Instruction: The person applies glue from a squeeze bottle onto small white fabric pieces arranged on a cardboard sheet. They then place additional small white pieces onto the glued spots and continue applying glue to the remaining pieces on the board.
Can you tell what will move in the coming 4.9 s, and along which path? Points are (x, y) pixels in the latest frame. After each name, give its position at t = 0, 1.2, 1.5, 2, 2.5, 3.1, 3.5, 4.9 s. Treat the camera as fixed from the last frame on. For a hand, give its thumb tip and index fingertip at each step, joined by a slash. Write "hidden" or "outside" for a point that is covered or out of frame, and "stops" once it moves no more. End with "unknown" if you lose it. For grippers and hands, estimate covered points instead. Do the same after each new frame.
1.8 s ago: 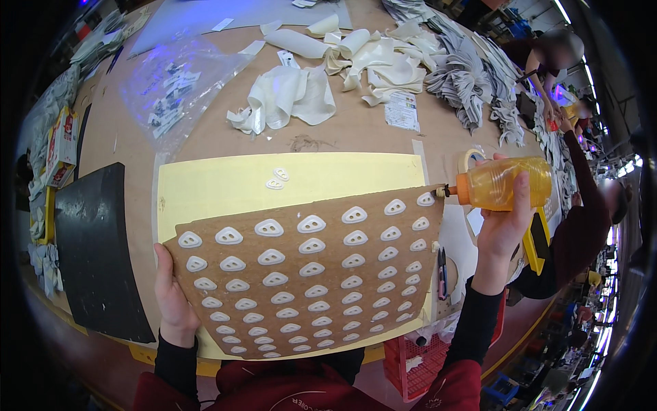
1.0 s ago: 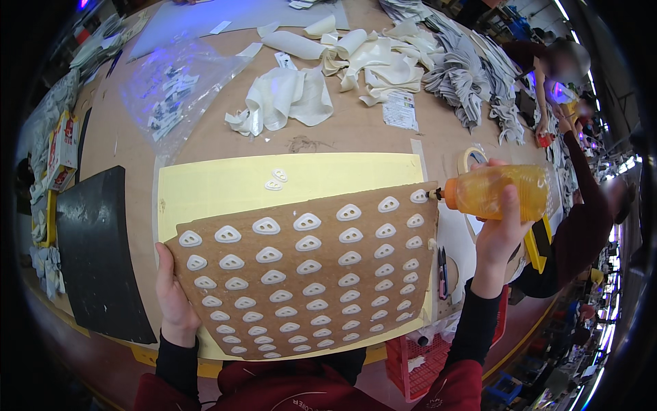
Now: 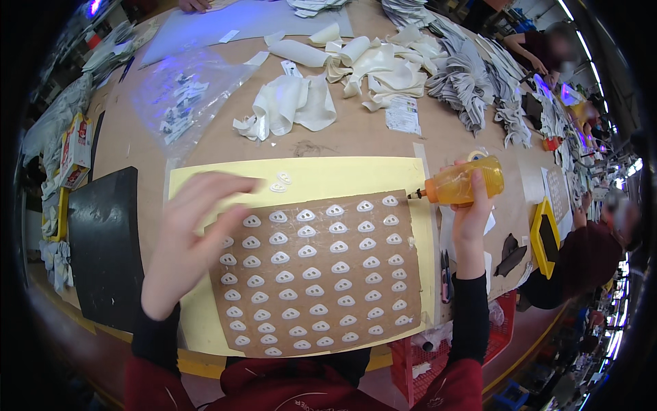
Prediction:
amber squeeze glue bottle with orange cap: (465, 183) (417, 159) (417, 167) (411, 182) (395, 191) (448, 196) (506, 248) (422, 144)
left hand: (234, 216)/(245, 195) (357, 176)/(363, 177) (353, 178)/(359, 178) (350, 178)/(357, 181) (345, 180)/(353, 183) (352, 194)/(354, 185) (395, 217)/(385, 207) (347, 233)/(343, 206)
right hand: (474, 170)/(461, 163) (410, 151)/(417, 147) (409, 163)/(416, 154) (400, 182)/(409, 164) (380, 195)/(395, 170) (473, 189)/(444, 178) (532, 242)/(505, 229) (421, 130)/(420, 140)

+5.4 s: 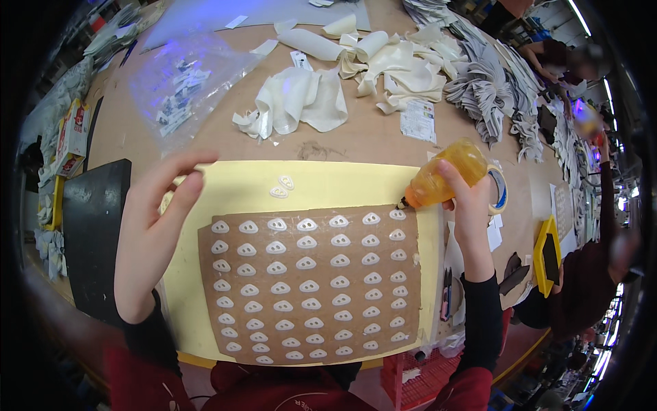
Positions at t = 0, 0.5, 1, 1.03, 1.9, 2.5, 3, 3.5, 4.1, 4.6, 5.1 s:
amber squeeze glue bottle with orange cap: (447, 175) (432, 176) (423, 209) (421, 216) (513, 242) (441, 289) (429, 275) (455, 298) (514, 359) (427, 397) (405, 395)
left hand: (200, 178)/(212, 167) (191, 226)/(195, 216) (183, 231)/(196, 223) (182, 231)/(195, 223) (169, 232)/(178, 219) (354, 250)/(397, 238) (379, 231)/(401, 222) (390, 236)/(410, 228) (346, 271)/(381, 252) (212, 258)/(213, 233) (225, 271)/(228, 246)
right hand: (443, 161)/(440, 168) (421, 167)/(424, 170) (398, 211)/(413, 190) (397, 218)/(413, 194) (542, 232)/(510, 221) (437, 305)/(447, 274) (429, 287)/(436, 259) (449, 314)/(458, 287) (498, 379)/(506, 338) (426, 410)/(441, 377) (399, 405)/(419, 378)

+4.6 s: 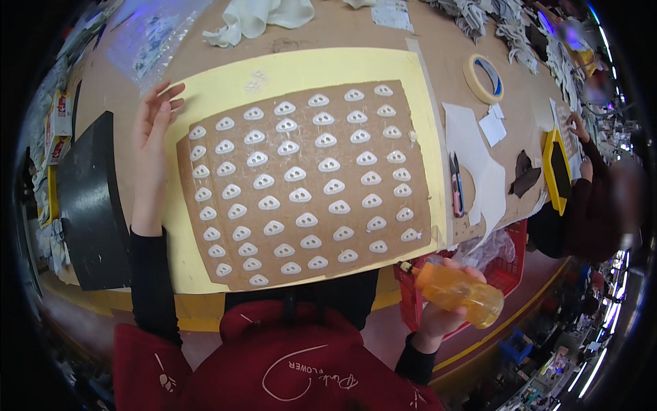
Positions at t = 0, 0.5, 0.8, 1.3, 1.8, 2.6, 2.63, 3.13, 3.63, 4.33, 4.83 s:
amber squeeze glue bottle with orange cap: (459, 293) (427, 293) (419, 292) (405, 296) (453, 294) (501, 305) (500, 305) (496, 304) (499, 306) (500, 306) (500, 314)
brown cardboard sheet with rows of white pieces: (303, 186) (303, 186) (303, 186) (303, 186) (298, 186) (309, 199) stops
left hand: (167, 104)/(172, 85) (180, 116)/(186, 97) (174, 116)/(183, 97) (173, 114)/(183, 98) (169, 162)/(162, 139) (174, 284)/(234, 217) (174, 292)/(235, 221) (164, 332)/(244, 237) (167, 366)/(230, 258) (163, 400)/(219, 292) unknown
right hand: (462, 312)/(471, 264) (421, 308)/(442, 269) (410, 309)/(436, 269) (390, 316)/(422, 271) (478, 294)/(453, 271) (517, 319)/(505, 281) (516, 318)/(504, 281) (509, 315)/(500, 280) (510, 319)/(504, 282) (510, 320)/(506, 278) (506, 331)/(506, 286)

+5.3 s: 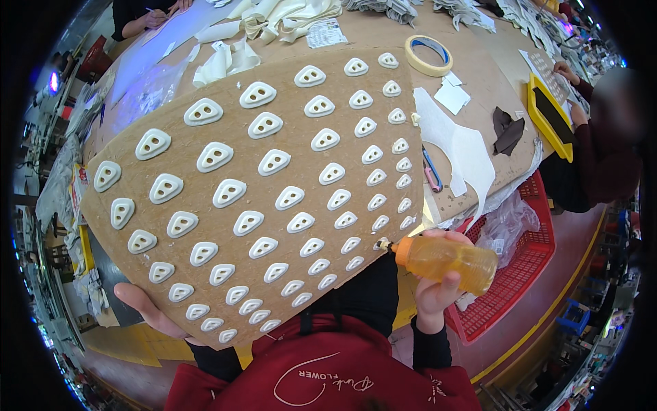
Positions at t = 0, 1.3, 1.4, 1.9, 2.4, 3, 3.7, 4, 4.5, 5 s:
amber squeeze glue bottle with orange cap: (447, 262) (467, 246) (467, 245) (459, 259) (445, 279) (466, 257) (475, 251) (482, 230) (473, 231) (464, 249)
brown cardboard sheet with rows of white pieces: (276, 203) (285, 191) (282, 192) stops
left hand: (122, 295)/(150, 224) (124, 267)/(157, 209) (122, 272)/(154, 213) (121, 280)/(154, 215) (117, 293)/(147, 223) (119, 296)/(146, 228) (123, 299)/(148, 231) (120, 293)/(147, 224) (118, 281)/(150, 217) (113, 297)/(140, 225)
right hand: (458, 275)/(452, 230) (489, 255)/(467, 218) (487, 254)/(468, 218) (473, 272)/(463, 226) (423, 304)/(457, 243) (461, 271)/(472, 221) (482, 262)/(477, 215) (518, 240)/(479, 199) (494, 242)/(474, 201) (478, 266)/(470, 211)

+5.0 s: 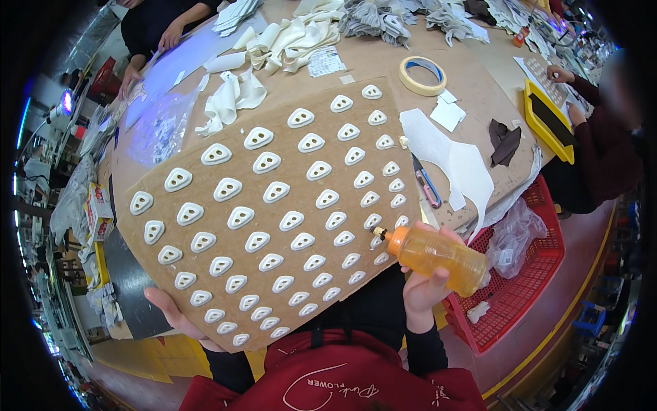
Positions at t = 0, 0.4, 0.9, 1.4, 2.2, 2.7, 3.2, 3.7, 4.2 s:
amber squeeze glue bottle with orange cap: (437, 258) (426, 273) (440, 254) (450, 249) (473, 237) (456, 242) (439, 258) (437, 253) (445, 234)
left hand: (148, 294)/(175, 239) (149, 306)/(174, 253) unknown
right hand: (446, 271)/(446, 226) (418, 294)/(439, 237) (423, 266)/(449, 216) (440, 259)/(456, 216) (507, 242)/(467, 207) (467, 256)/(459, 207) (439, 277)/(450, 219) (418, 279)/(446, 209) (435, 249)/(448, 188)

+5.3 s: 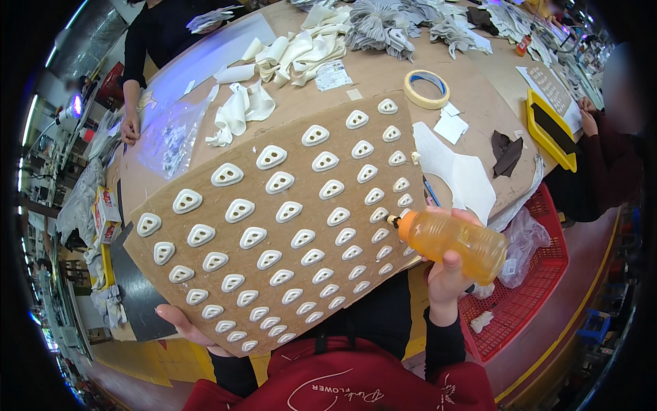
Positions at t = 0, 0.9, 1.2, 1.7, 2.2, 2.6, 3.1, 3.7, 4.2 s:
amber squeeze glue bottle with orange cap: (453, 244) (462, 236) (455, 245) (438, 268) (446, 252) (457, 245) (464, 246) (479, 233) (470, 229)
right hand: (452, 252)/(457, 206) (480, 250)/(467, 201) (468, 261)/(461, 208) (432, 293)/(452, 223) (438, 269)/(458, 200) (452, 259)/(468, 197) (461, 258)/(473, 203) (514, 250)/(476, 199) (491, 243)/(474, 192)

